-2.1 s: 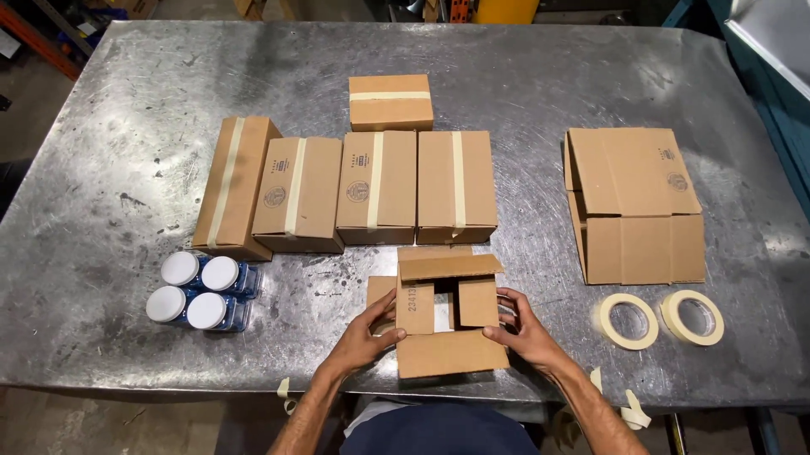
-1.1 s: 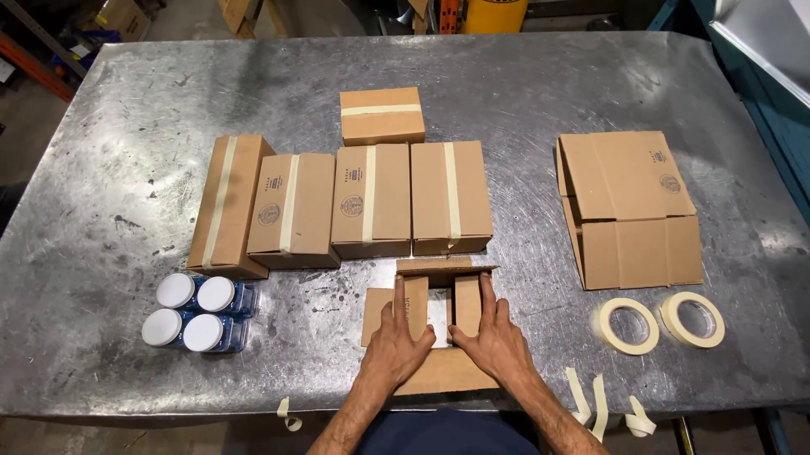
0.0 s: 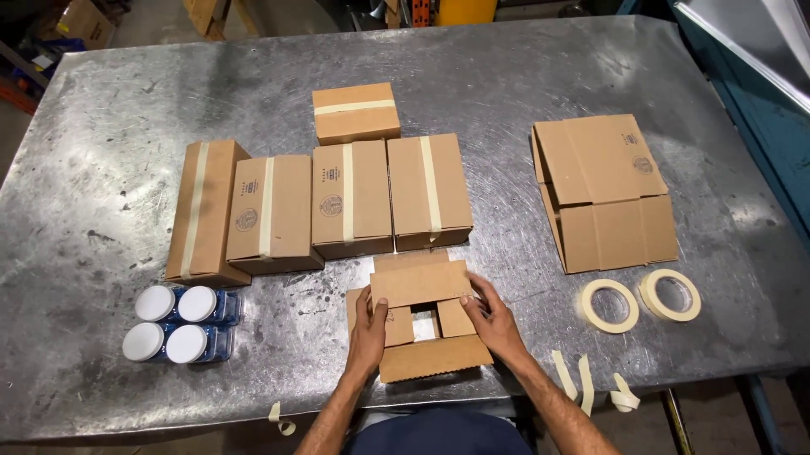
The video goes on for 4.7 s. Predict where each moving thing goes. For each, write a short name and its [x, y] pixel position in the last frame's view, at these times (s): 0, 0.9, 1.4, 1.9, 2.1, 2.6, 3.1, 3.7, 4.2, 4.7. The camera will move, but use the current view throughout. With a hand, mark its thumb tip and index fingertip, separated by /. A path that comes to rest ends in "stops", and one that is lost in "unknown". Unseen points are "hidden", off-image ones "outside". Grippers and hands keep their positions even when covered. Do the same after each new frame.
small open cardboard box: [427, 318] [414, 328] [414, 328] [418, 333] [416, 331] [416, 332] [416, 330] [413, 318] stops
left hand: [382, 301]/[367, 287] [370, 338]/[358, 302] [369, 342]/[358, 302] [372, 352]/[367, 310] [367, 336]/[368, 306] [364, 329]/[367, 300] [364, 314]/[363, 288] [382, 305]/[358, 276] [380, 294]/[361, 271] [384, 296]/[360, 273]
right hand: [464, 301]/[466, 274] [476, 311]/[468, 288] [478, 309]/[461, 295] [475, 313]/[469, 296] [474, 308]/[460, 290] [470, 299]/[445, 292] [479, 295]/[443, 303] [435, 291]/[454, 274] [438, 286]/[456, 259] [436, 289]/[455, 260]

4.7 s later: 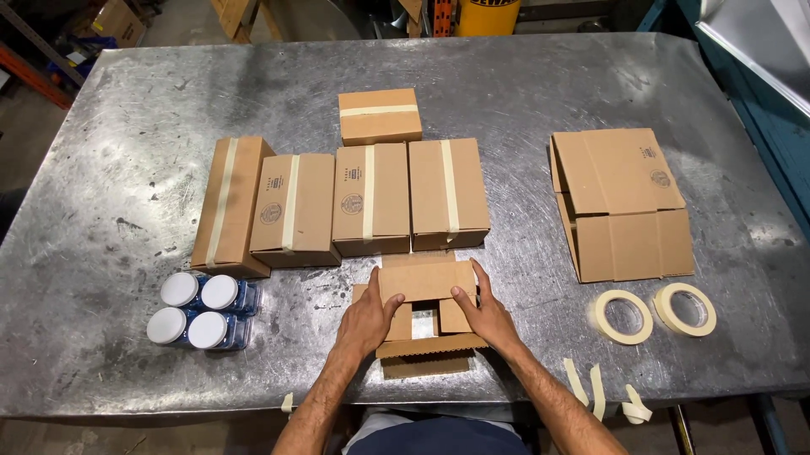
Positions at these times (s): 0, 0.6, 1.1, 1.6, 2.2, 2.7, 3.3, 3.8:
small open cardboard box: [425, 311] [427, 312] [423, 316] [427, 318] [427, 321] [429, 322] [432, 311] [448, 328]
left hand: [400, 293]/[377, 270] [397, 306]/[378, 271] [418, 323]/[398, 273] [416, 324]/[396, 272] [416, 319]/[395, 274] [402, 280]/[398, 276] [420, 312]/[393, 265] [403, 349]/[415, 326]
right hand: [452, 288]/[471, 261] [455, 287]/[472, 256] [431, 328]/[458, 259] [432, 322]/[456, 262] [437, 322]/[463, 260] [439, 319]/[487, 256] [479, 308]/[486, 271] [504, 315]/[498, 302]

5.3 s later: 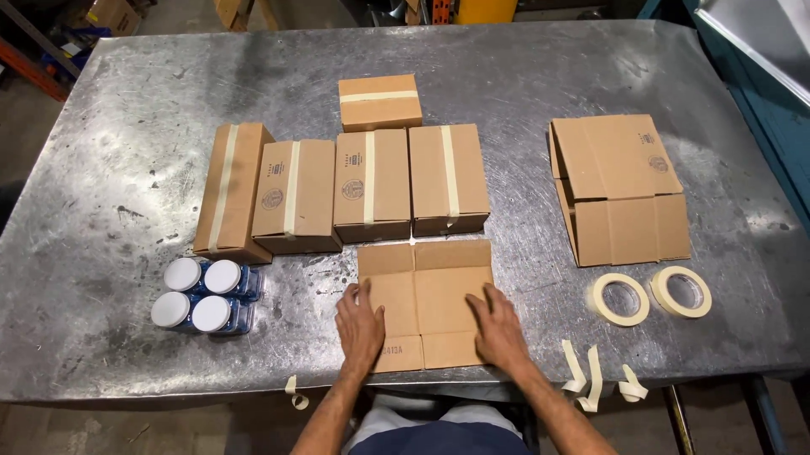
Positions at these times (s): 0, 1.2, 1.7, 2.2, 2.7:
small open cardboard box: [425, 306] [448, 321] [634, 208] [633, 193] [617, 201]
left hand: [384, 309]/[367, 284] [421, 309]/[368, 285] [585, 226]/[557, 189] [623, 220]/[617, 195] [604, 230]/[603, 205]
right hand: [480, 330]/[470, 295] [500, 289]/[508, 281] [691, 232]/[692, 239] [665, 230]/[676, 245] [629, 248]/[633, 230]

